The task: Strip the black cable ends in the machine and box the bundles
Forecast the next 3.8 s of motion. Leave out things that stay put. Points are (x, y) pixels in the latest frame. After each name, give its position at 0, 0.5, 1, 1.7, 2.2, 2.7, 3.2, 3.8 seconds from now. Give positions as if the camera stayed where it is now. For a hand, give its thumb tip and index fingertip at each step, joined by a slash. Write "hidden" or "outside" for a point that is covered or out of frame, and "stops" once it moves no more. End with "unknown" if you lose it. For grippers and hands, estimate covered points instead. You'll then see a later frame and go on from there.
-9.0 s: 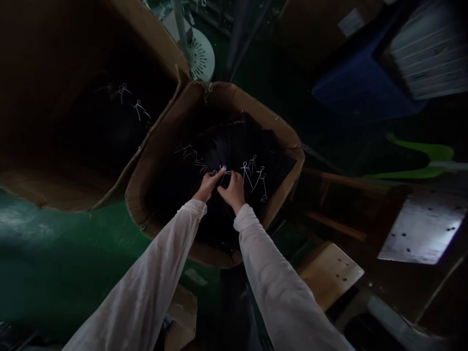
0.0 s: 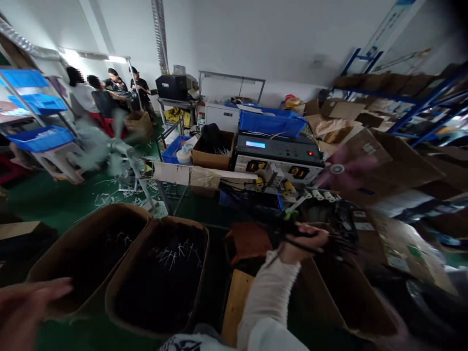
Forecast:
large bunch of black cables: hidden hidden outside outside (393, 319) outside outside outside

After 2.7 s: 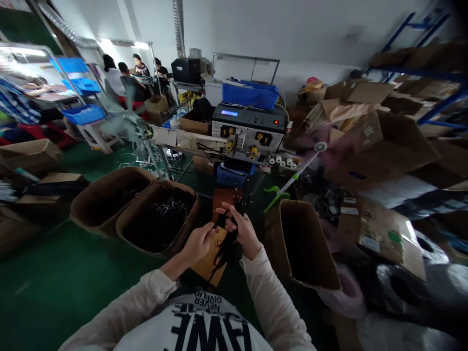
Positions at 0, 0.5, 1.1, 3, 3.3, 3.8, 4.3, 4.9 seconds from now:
large bunch of black cables: (231, 229) (225, 242) (226, 230) (212, 181) (208, 173) (213, 185) (222, 187) (198, 175)
left hand: (214, 229)/(216, 232) (209, 240)/(211, 239) (209, 260)/(212, 258) unknown
right hand: (233, 208)/(226, 204) (227, 220)/(219, 219) (222, 218)/(218, 220) (206, 173)/(209, 179) (203, 171)/(205, 176) (206, 178)/(208, 182) (218, 178)/(220, 183) (192, 169)/(193, 172)

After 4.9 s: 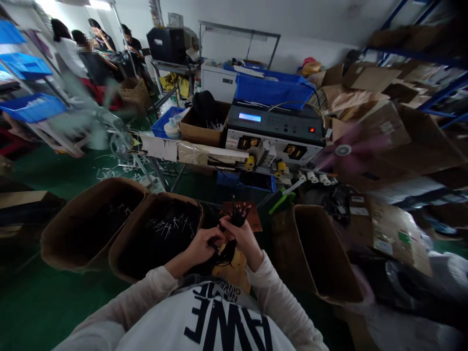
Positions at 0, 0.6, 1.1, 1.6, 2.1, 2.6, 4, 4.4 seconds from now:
large bunch of black cables: (233, 229) (233, 232) (239, 229) (244, 233) (242, 214) (222, 211) (176, 201) (177, 203)
small bunch of black cables: hidden hidden hidden hidden hidden hidden (219, 163) (232, 171)
left hand: (224, 241)/(226, 243) (204, 194)/(208, 205) (205, 208)/(211, 215) (125, 154)/(133, 160) (190, 190)/(207, 194) (212, 226)/(222, 205) (188, 204)/(187, 213) (189, 206)/(188, 215)
right hand: (223, 221)/(221, 220) (223, 229)/(224, 227) (228, 225)/(228, 224) (239, 221)/(239, 225) (232, 208)/(230, 203) (210, 206)/(213, 213) (236, 160)/(234, 159) (240, 168)/(236, 165)

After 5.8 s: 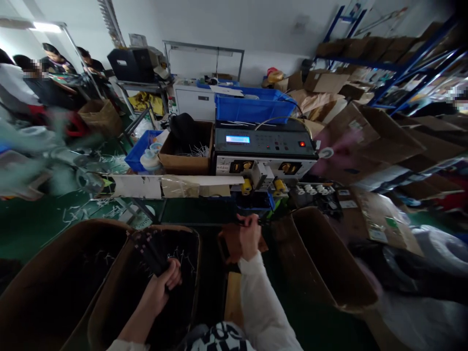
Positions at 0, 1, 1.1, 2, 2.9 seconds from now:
large bunch of black cables: (158, 261) (212, 226) (209, 223) (228, 235) (246, 258)
small bunch of black cables: (247, 223) (231, 247) (230, 244) (270, 232) (256, 247)
left hand: (177, 262)/(178, 270) (222, 227)/(230, 228) (220, 225)/(227, 226) (236, 231)/(235, 234) (255, 260)/(256, 255)
right hand: (249, 214)/(246, 220) (224, 248)/(224, 260) (225, 249)/(224, 260) (268, 220)/(264, 223) (252, 245)/(251, 247)

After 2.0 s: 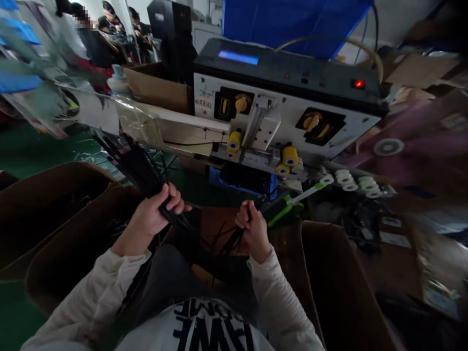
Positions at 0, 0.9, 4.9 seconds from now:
large bunch of black cables: (155, 190) (192, 246) hidden
small bunch of black cables: (247, 220) (209, 232) hidden
left hand: (172, 187)/(175, 196) (204, 252)/(212, 248) unknown
right hand: (249, 201)/(242, 204) (202, 226)/(203, 231) (235, 259)/(234, 259)

